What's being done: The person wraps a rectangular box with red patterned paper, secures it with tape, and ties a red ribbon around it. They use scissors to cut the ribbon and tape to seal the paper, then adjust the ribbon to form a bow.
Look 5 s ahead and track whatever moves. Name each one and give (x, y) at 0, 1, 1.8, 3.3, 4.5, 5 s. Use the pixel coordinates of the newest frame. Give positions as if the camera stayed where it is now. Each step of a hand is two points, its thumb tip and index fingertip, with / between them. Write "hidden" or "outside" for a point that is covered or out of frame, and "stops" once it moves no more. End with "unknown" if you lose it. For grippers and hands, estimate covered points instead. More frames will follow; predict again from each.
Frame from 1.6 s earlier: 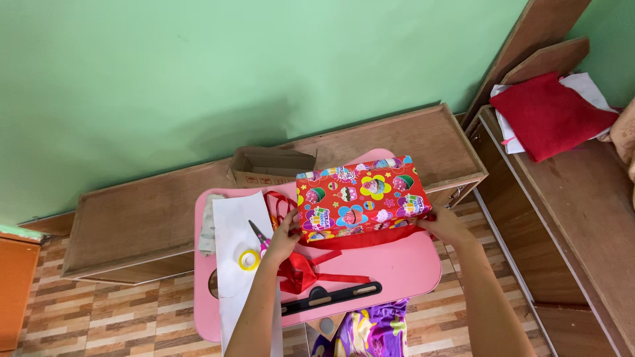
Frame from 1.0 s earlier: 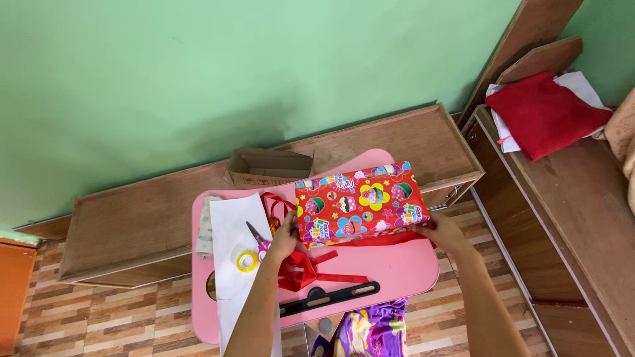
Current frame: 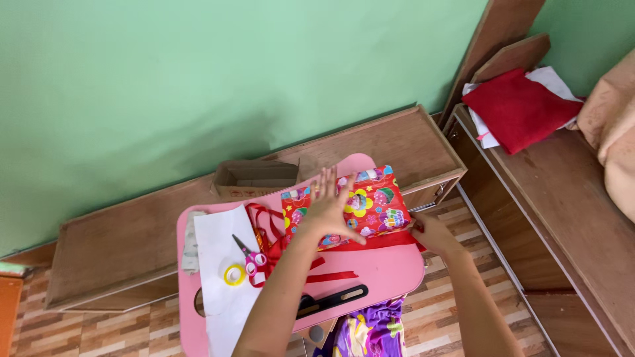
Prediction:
box wrapped in red patterned paper: (347, 208) (347, 205) (346, 207) (336, 219) stops
wide red ribbon: (377, 241) (384, 237) (411, 210) (278, 274) (276, 271) (263, 239)
left hand: (364, 246)/(354, 170) (371, 236)/(374, 165) (370, 246)/(379, 171) (279, 234)/(280, 228) (277, 241)/(276, 235) (257, 224)/(263, 225)
right hand: (412, 230)/(408, 212) (409, 228)/(404, 211) (407, 194)/(404, 179) (348, 197)/(352, 183) (337, 222)/(347, 197) (342, 224)/(350, 198)

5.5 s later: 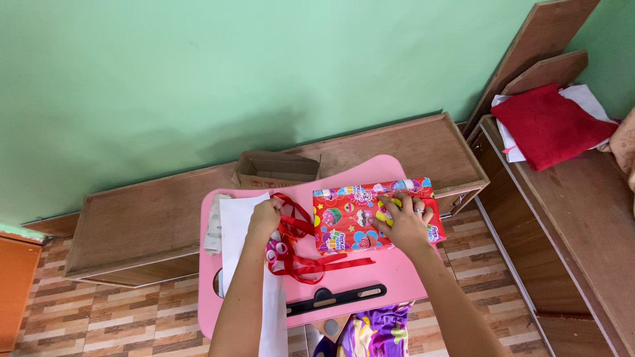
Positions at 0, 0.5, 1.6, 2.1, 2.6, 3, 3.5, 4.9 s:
wide red ribbon: (298, 223) (297, 222) (455, 202) (440, 208) (423, 204) (410, 201) (408, 199) (414, 190)
left hand: (274, 211)/(281, 212) (270, 212)/(275, 211) (286, 187)/(285, 188) (297, 183)/(303, 180) (311, 184)/(321, 174) (330, 176)/(338, 163) (324, 194)/(337, 185) (292, 169)/(297, 175)
right hand: (370, 223)/(381, 198) (375, 222)/(386, 198) (468, 186)/(473, 179) (422, 176)/(419, 164) (361, 193)/(355, 179) (335, 201)/(342, 178) (353, 190)/(339, 181) (399, 205)/(432, 198)

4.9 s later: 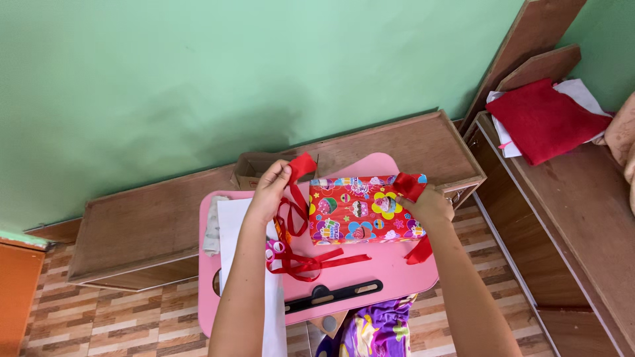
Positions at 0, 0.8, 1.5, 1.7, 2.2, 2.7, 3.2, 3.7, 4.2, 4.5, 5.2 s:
wide red ribbon: (409, 185) (275, 185) (317, 167) (335, 175) (335, 185) (334, 187) (348, 175) (348, 199) (361, 197) (356, 197) (329, 191)
left hand: (288, 168)/(293, 173) (236, 148)/(242, 151) (309, 164)/(311, 164) (331, 166)/(331, 165) (335, 206)/(323, 163) (332, 216)/(309, 186) (337, 221)/(315, 192) (311, 200)/(314, 185) (309, 194)/(315, 184) (302, 194)/(309, 183) (309, 178)/(318, 172)
right hand: (395, 201)/(428, 193) (396, 200)/(431, 187) (392, 182)/(403, 164) (361, 186)/(364, 159) (343, 179)/(353, 178) (345, 176)/(352, 173) (351, 167)/(349, 171) (365, 192)/(379, 175) (392, 219)/(431, 187) (387, 225)/(430, 191) (383, 225)/(426, 191)

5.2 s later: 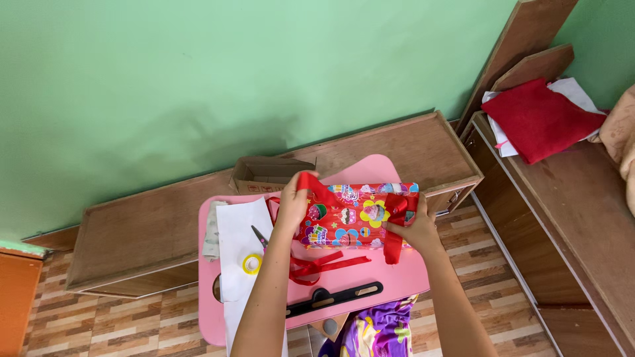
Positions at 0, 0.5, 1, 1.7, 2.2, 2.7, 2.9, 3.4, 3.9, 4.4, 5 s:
wide red ribbon: (327, 194) (336, 168) (348, 160) (415, 171) (458, 190) (434, 180) (395, 138) (371, 151) (379, 156) (379, 168) (368, 167)
left hand: (307, 182)/(315, 175) (319, 167)/(321, 158) (334, 159)/(338, 147) (334, 124)/(347, 138) (338, 132)/(354, 141) (353, 132)/(358, 128) (368, 140)/(364, 131) (370, 157)/(370, 142) (363, 148)/(368, 139) (360, 144)/(363, 147) (344, 138)/(348, 145)
right hand: (382, 227)/(424, 192) (381, 224)/(392, 191) (395, 169)/(390, 157) (417, 148)/(421, 142) (517, 147)/(499, 153) (453, 138)/(439, 140) (407, 135)/(397, 134) (377, 151)/(388, 134) (357, 206)/(368, 208) (392, 224)/(421, 225) (385, 208)/(415, 193)

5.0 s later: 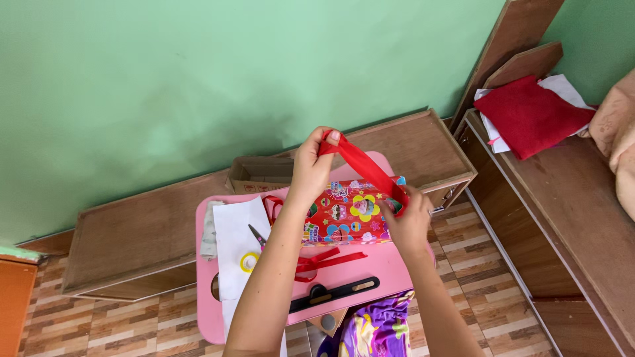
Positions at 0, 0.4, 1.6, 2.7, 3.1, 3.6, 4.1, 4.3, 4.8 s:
wide red ribbon: (360, 162) (345, 147) (379, 190) (325, 196) (326, 177) (327, 176) (346, 193) (345, 199) (347, 201)
left hand: (336, 133)/(340, 140) (335, 130)/(342, 135) (379, 181)/(384, 159) (320, 178)/(328, 175) (316, 163)/(329, 179) (327, 166)/(333, 167) (320, 156)/(322, 159) (322, 158)/(326, 160) (330, 166)/(332, 169)
right hand: (379, 204)/(408, 187) (350, 165)/(359, 159) (338, 178)/(337, 166) (342, 196)/(327, 190) (343, 187)/(332, 177) (342, 195)/(332, 181) (355, 237)/(344, 223) (355, 251)/(344, 236) (358, 263)/(350, 249)

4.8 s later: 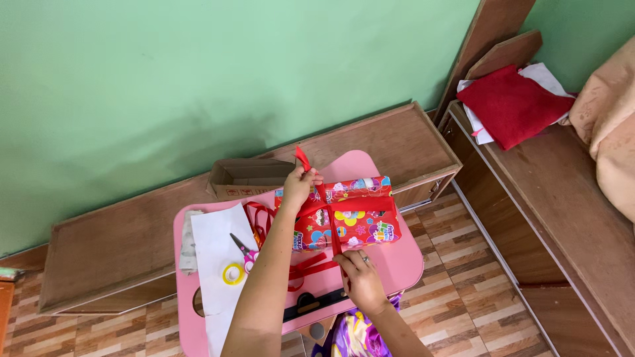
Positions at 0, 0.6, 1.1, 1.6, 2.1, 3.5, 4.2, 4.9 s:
wide red ribbon: (331, 205) (332, 206) (333, 208) (333, 210) (333, 211) (332, 209) (331, 209) (316, 219)
left hand: (313, 169)/(316, 172) (319, 177)/(317, 178) (322, 186)/(318, 169) (328, 181)/(331, 177) (334, 185)/(333, 184) (314, 191)/(316, 183) (304, 214)/(305, 208) (268, 220)/(266, 208)
right hand: (345, 270)/(336, 257) (340, 265)/(335, 257) (341, 260)/(335, 249) (335, 264)/(330, 254) (335, 259)/(330, 250) (345, 230)/(346, 221) (351, 204)/(354, 203) (343, 220)/(341, 208)

